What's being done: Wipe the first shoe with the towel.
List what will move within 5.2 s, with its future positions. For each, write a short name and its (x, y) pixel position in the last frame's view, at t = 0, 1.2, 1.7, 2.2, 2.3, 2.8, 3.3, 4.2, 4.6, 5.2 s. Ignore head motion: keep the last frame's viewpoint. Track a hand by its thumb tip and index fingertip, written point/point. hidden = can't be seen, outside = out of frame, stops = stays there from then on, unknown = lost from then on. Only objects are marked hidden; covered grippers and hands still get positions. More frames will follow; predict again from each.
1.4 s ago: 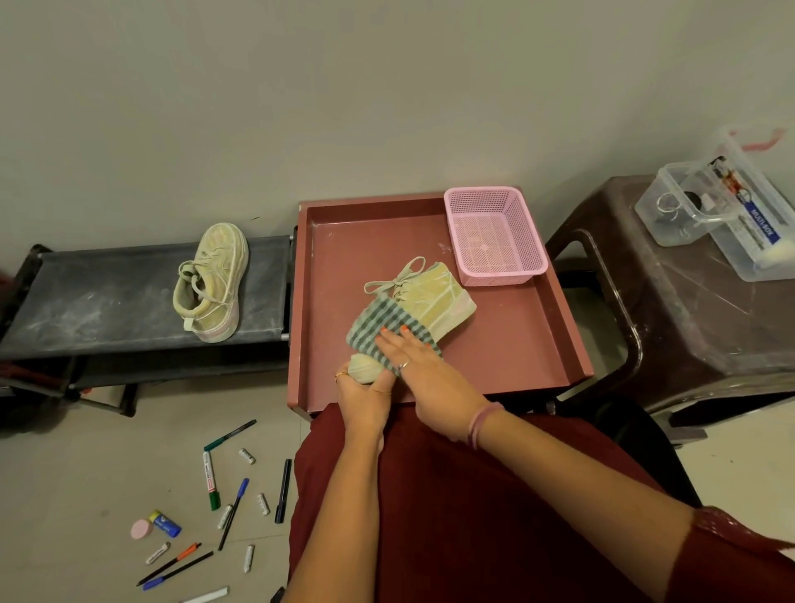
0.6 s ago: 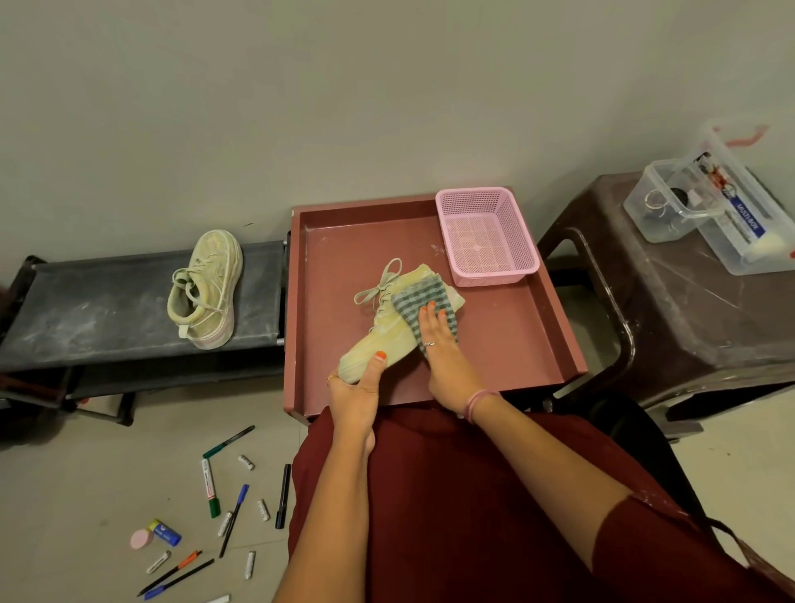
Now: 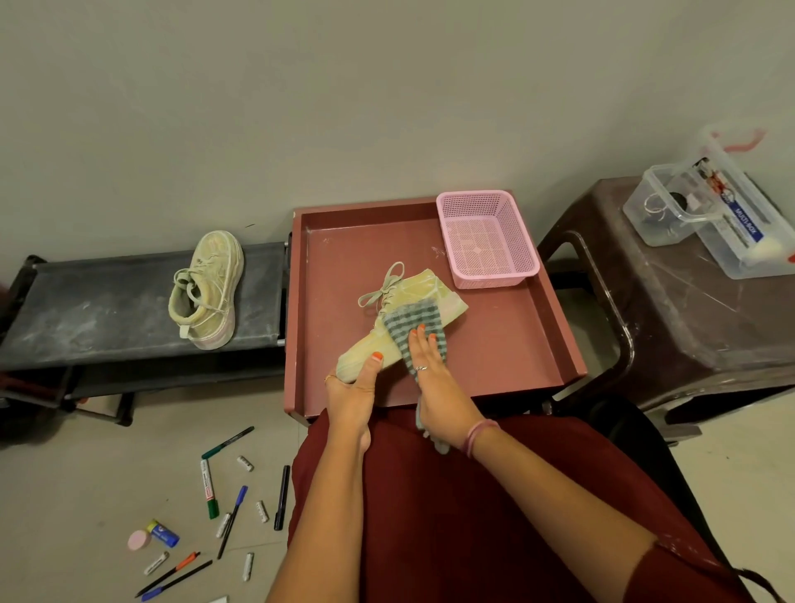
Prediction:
green striped towel: (416, 332) (438, 297) (421, 301) (423, 328) (385, 343) (391, 338) (409, 321) (402, 322) (415, 323) (426, 336)
left hand: (384, 351)/(368, 356) (358, 352)/(333, 338) (358, 351)/(334, 339) (357, 350)/(334, 337) (357, 352)/(335, 338) (360, 352)/(338, 337) stops
right hand: (432, 390)/(414, 326) (454, 329)/(437, 284) (426, 323)/(412, 288) (432, 377)/(417, 326) (399, 393)/(378, 346) (397, 392)/(381, 354) (412, 347)/(400, 310) (405, 363)/(388, 327) (417, 378)/(404, 341) (439, 386)/(420, 350)

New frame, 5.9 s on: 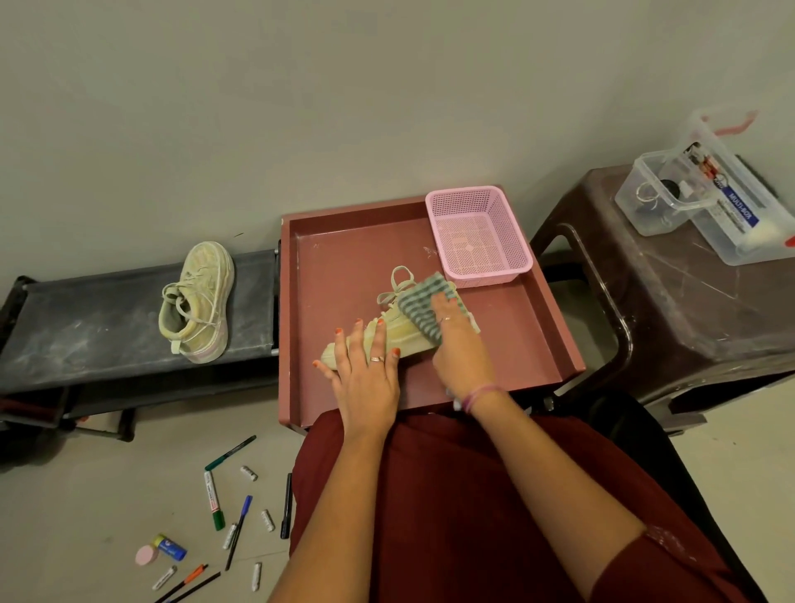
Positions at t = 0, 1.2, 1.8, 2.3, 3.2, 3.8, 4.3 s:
green striped towel: (432, 308) (459, 311) (436, 328) (470, 312) (447, 315) (450, 322) (435, 307)
right hand: (452, 333)/(440, 281) (455, 358)/(455, 312) (429, 369)/(422, 330) (473, 347)/(469, 292) (437, 367)/(424, 311) (443, 365)/(432, 316) (412, 328)/(411, 291)

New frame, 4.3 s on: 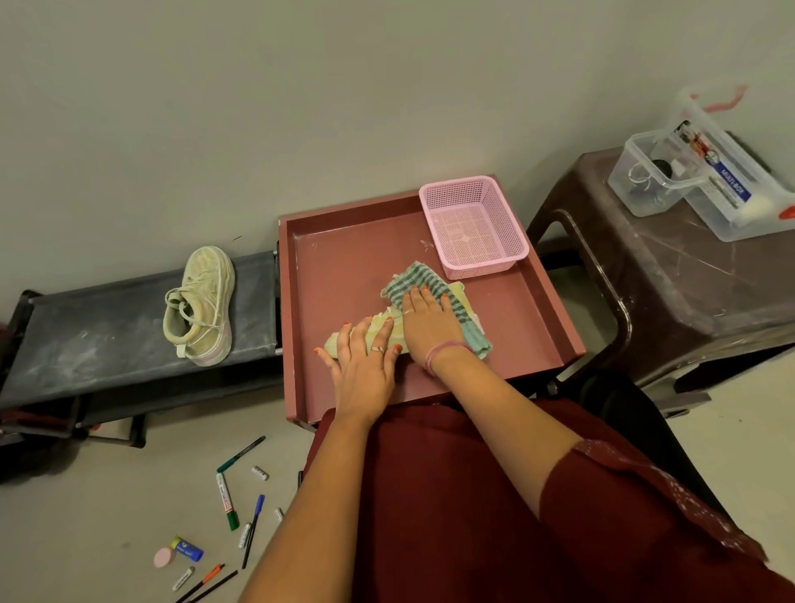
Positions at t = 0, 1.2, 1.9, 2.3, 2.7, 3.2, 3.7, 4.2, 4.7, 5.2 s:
pale yellow lace-up sneaker: (402, 324) (412, 323) (409, 324) (406, 325) (408, 324) (412, 321) (410, 319) (423, 312) (425, 314) (434, 322)
green striped towel: (434, 298) (479, 330) (427, 331) (451, 322) (439, 333) (480, 340) (479, 346) (495, 340) (464, 308) (486, 326)
left hand: (390, 344)/(387, 317) (390, 345)/(387, 319) (387, 347)/(383, 323) (391, 349)/(386, 319) (390, 343)/(384, 315) (393, 344)/(386, 314) (459, 357)/(436, 270) (454, 353)/(435, 269) (440, 321)/(428, 284) (457, 374)/(417, 289)
right hand: (412, 320)/(410, 284) (490, 333)/(460, 302) (427, 384)/(422, 345) (439, 374)/(435, 328) (448, 374)/(432, 345) (482, 351)/(470, 307) (479, 353)/(469, 311) (502, 354)/(479, 301) (447, 362)/(429, 322) (483, 337)/(441, 271)

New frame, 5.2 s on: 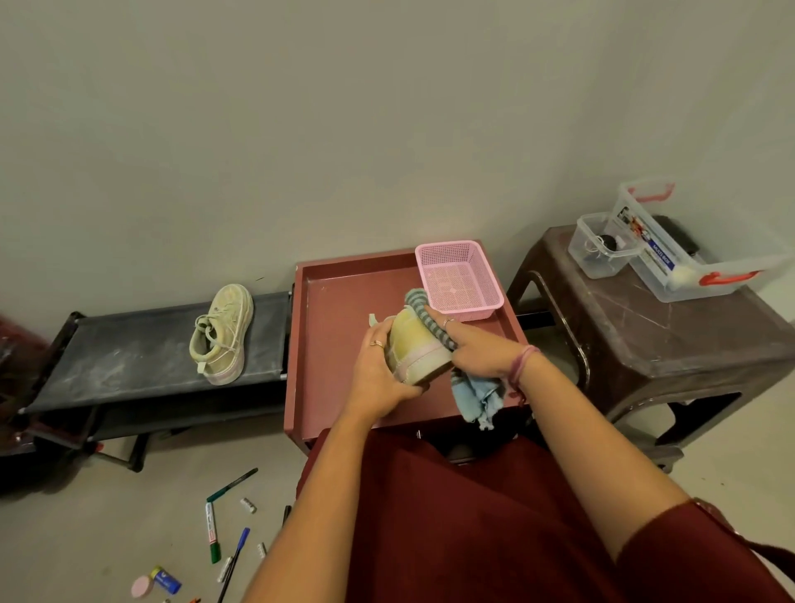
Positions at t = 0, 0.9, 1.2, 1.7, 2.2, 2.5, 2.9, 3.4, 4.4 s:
pale yellow lace-up sneaker: (414, 347) (410, 355) (407, 357) (405, 363) (404, 364) (408, 361) (404, 361) (399, 353) (376, 360)
green striped towel: (455, 352) (450, 350) (429, 339) (433, 339) (423, 339) (433, 330) (434, 344) (433, 373) (396, 338)
left hand: (430, 390)/(402, 320) (421, 403)/(398, 327) (423, 404)/(401, 330) (423, 391)/(406, 342) (427, 404)/(409, 343) (426, 405)/(403, 335) (426, 393)/(412, 335) (411, 402)/(382, 333) (406, 409)/(365, 323)
right hand: (451, 359)/(421, 307) (456, 358)/(424, 316) (426, 342)/(397, 309) (425, 396)/(416, 382) (467, 394)/(408, 354) (450, 391)/(423, 336) (442, 395)/(412, 360) (433, 392)/(417, 338) (413, 390)/(390, 332)

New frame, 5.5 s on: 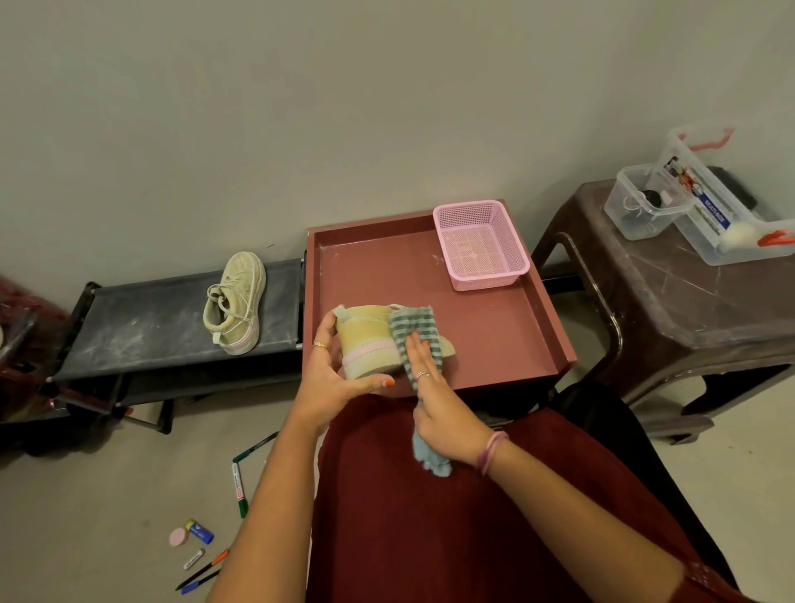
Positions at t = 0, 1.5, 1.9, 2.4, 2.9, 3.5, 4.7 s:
pale yellow lace-up sneaker: (383, 339) (389, 342) (396, 337) (401, 339) (388, 343) (387, 345) (349, 309)
green striped towel: (419, 348) (452, 338) (400, 321) (440, 335) (416, 328) (454, 335) (448, 344)
left hand: (391, 392)/(351, 316) (405, 395)/(353, 328) (411, 391)/(369, 317) (424, 394)/(370, 316) (413, 397)/(359, 329) (403, 396)/(351, 332) (344, 339)/(329, 344)
right hand: (425, 402)/(412, 335) (462, 352)/(444, 312) (426, 379)/(387, 328) (453, 345)/(422, 303) (445, 382)/(413, 328) (461, 352)/(447, 308) (457, 356)/(441, 306)

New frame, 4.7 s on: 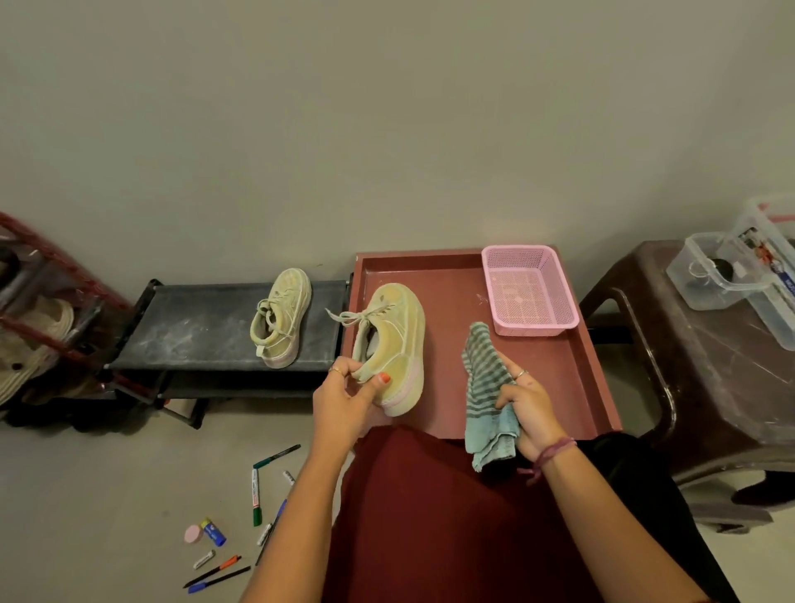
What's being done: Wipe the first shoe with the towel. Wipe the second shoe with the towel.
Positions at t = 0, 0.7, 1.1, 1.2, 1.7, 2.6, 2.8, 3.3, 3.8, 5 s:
pale yellow lace-up sneaker: (391, 346) (313, 307) (320, 312) stops
pale yellow lace-up sneaker: (282, 317) (282, 317) (282, 317) (282, 317) (282, 317) (246, 307) (284, 291) (446, 374) (456, 378) (447, 368)
green striped towel: (487, 394) (444, 367) (443, 374) (442, 375) (444, 375) (462, 372) (475, 371) (513, 395) (490, 373) (481, 350)
left hand: (384, 377)/(370, 380) (308, 334)/(299, 333) (310, 341)/(302, 338) (312, 342)/(300, 335) (271, 361)/(261, 331) (223, 275)/(223, 286) (248, 258)/(251, 275) (440, 340)/(442, 358) (454, 338)/(457, 360) (467, 411)/(449, 338)
right hand: (496, 408)/(484, 354) (448, 376)/(445, 335) (448, 382)/(442, 343) (447, 383)/(441, 342) (449, 385)/(444, 344) (468, 383)/(463, 341) (482, 383)/(474, 338) (523, 407)/(509, 345) (493, 406)/(473, 348) (477, 398)/(459, 351)

